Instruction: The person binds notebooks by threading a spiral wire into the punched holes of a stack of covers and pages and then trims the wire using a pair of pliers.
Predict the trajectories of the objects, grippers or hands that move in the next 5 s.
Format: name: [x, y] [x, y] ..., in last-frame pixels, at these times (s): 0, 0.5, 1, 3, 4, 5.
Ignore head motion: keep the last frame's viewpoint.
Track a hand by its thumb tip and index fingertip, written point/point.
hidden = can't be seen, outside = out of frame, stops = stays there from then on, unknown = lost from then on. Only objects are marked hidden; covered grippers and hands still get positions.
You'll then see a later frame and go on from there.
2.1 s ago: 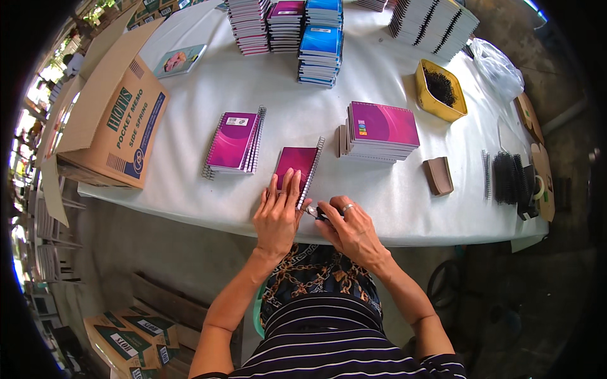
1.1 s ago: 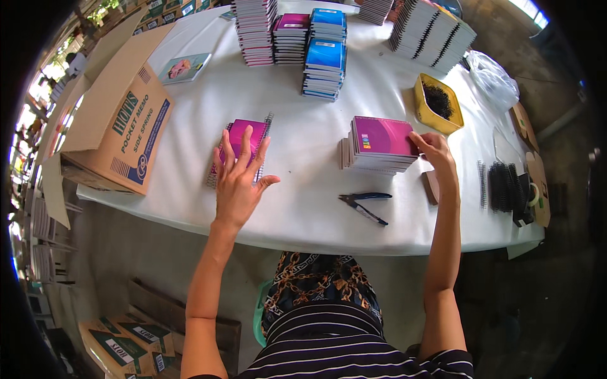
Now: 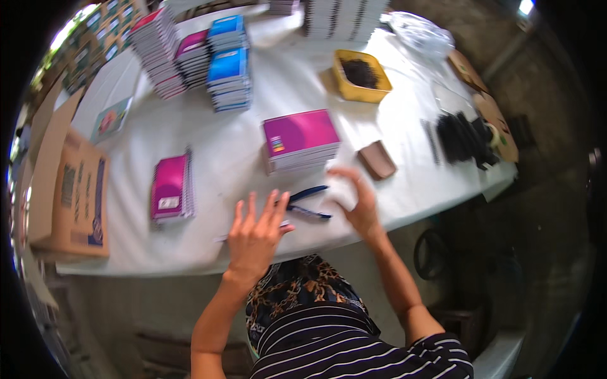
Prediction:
magenta pocket notebook: [256, 233] [259, 230] [257, 226] [246, 220] [244, 223] [220, 197]
brown curved pad: [377, 160] [377, 160] [377, 160] [287, 209] [260, 204] [370, 175]
black spiral wire: hidden [427, 132] [317, 209] [288, 226] [246, 224] [230, 196]
left hand: [291, 229]/[287, 193] [290, 228]/[285, 190] [294, 224]/[287, 187] [263, 225]/[256, 190] [253, 224]/[219, 166] [239, 215]/[227, 189]
right hand: [339, 186]/[343, 169] [423, 133]/[427, 132] [319, 211]/[313, 200] [302, 208]/[291, 200] [269, 194]/[264, 192] [311, 211]/[303, 191]

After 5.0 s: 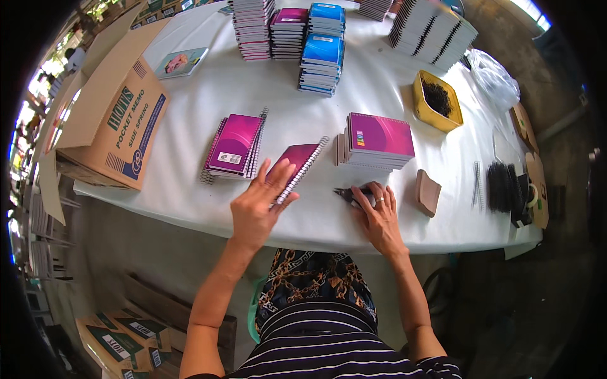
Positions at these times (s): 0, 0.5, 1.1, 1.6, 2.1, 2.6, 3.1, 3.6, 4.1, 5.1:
magenta pocket notebook: [289, 171] [293, 178] [282, 168] [228, 124] [232, 144] stops
magenta pocket notebook: [381, 135] [381, 135] [381, 135] [381, 135] [381, 135] [388, 135] [318, 200] [315, 203] stops
blue-handled pliers: [356, 195] [324, 216] [333, 205] [353, 192] stops
black spiral wire: [303, 171] [309, 179] [295, 168] [207, 125] [212, 143] stops
black spiral wire: [475, 185] [475, 185] [475, 185] [475, 185] [475, 185] [475, 185] [475, 185] [475, 185] [470, 165] [386, 207]
left hand: [294, 194]/[291, 165] [302, 201]/[298, 176] [288, 190]/[287, 161] [208, 116]/[211, 105] [233, 134]/[228, 120] [235, 135]/[214, 104] [314, 203]/[275, 151] [338, 211]/[343, 179] [338, 212]/[342, 178] [342, 211]/[354, 179]
right hand: [359, 209]/[357, 189] [322, 231]/[319, 209] [333, 213]/[328, 197] [244, 149]/[229, 126] [268, 137]/[263, 124] [406, 128]/[414, 134] [344, 202]/[349, 196] [418, 181]/[421, 172] [472, 166]/[474, 167] [359, 210]/[363, 197]

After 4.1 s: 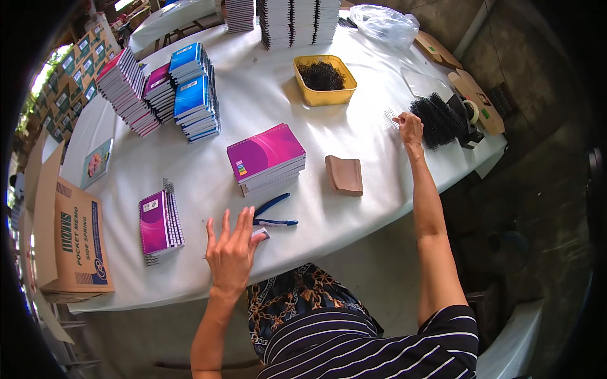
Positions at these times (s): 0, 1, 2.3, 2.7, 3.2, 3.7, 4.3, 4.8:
magenta pocket notebook: [237, 243] [237, 243] [232, 246] [235, 244] [238, 240] [242, 241] [234, 238] [212, 230]
brown curved pad: [344, 175] [344, 175] [268, 227] [254, 225] [257, 217] [246, 225] [350, 169] [348, 171]
black spiral wire: [395, 119] [296, 217] [283, 243] [269, 242] [255, 233] [244, 241] [228, 230] [220, 226]
left hand: [265, 238]/[252, 207] [270, 235]/[262, 203] [258, 251]/[248, 213] [251, 248]/[241, 209] [242, 243]/[199, 200] [243, 242]/[206, 203] [223, 246]/[231, 216] [236, 244]/[214, 219]
right hand: [397, 118]/[400, 118] [282, 228]/[279, 214] [292, 233]/[275, 223] [278, 231]/[264, 224] [266, 223]/[254, 219] [251, 226]/[244, 220] [338, 189]/[333, 168] [274, 230]/[261, 214]

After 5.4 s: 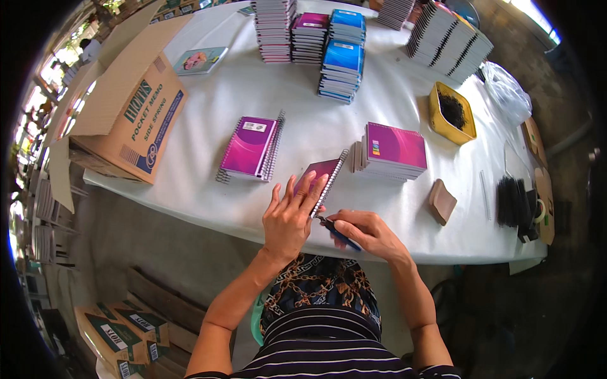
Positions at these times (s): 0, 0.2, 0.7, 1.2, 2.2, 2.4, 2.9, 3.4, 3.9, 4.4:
magenta pocket notebook: [317, 186] [273, 140] [250, 145] stops
magenta pocket notebook: [396, 146] [396, 146] [402, 146] [415, 148] [337, 216] stops
blue-handled pliers: [339, 231] [370, 196] [379, 193] stops
black spiral wire: [329, 184] [287, 142] [231, 145] stops
black spiral wire: [485, 195] [485, 195] [485, 195] [485, 195] [485, 195] [485, 190] [403, 219] [387, 220] [383, 215] [380, 215]
left hand: [315, 204]/[321, 173] [278, 174]/[282, 138] [314, 184]/[309, 141] [358, 182]/[340, 129] [364, 225]/[371, 193] [365, 229]/[372, 194] [363, 222]/[371, 188] [360, 220]/[373, 187] [362, 221]/[376, 190] [365, 223]/[379, 199]
right hand: [338, 229]/[332, 222] [364, 203]/[362, 193] [425, 146]/[425, 155] [436, 149]/[436, 152] [470, 174]/[479, 168] [481, 184]/[483, 181] [386, 219]/[386, 209] [379, 223]/[377, 216] [375, 223]/[382, 209] [374, 225]/[378, 210]

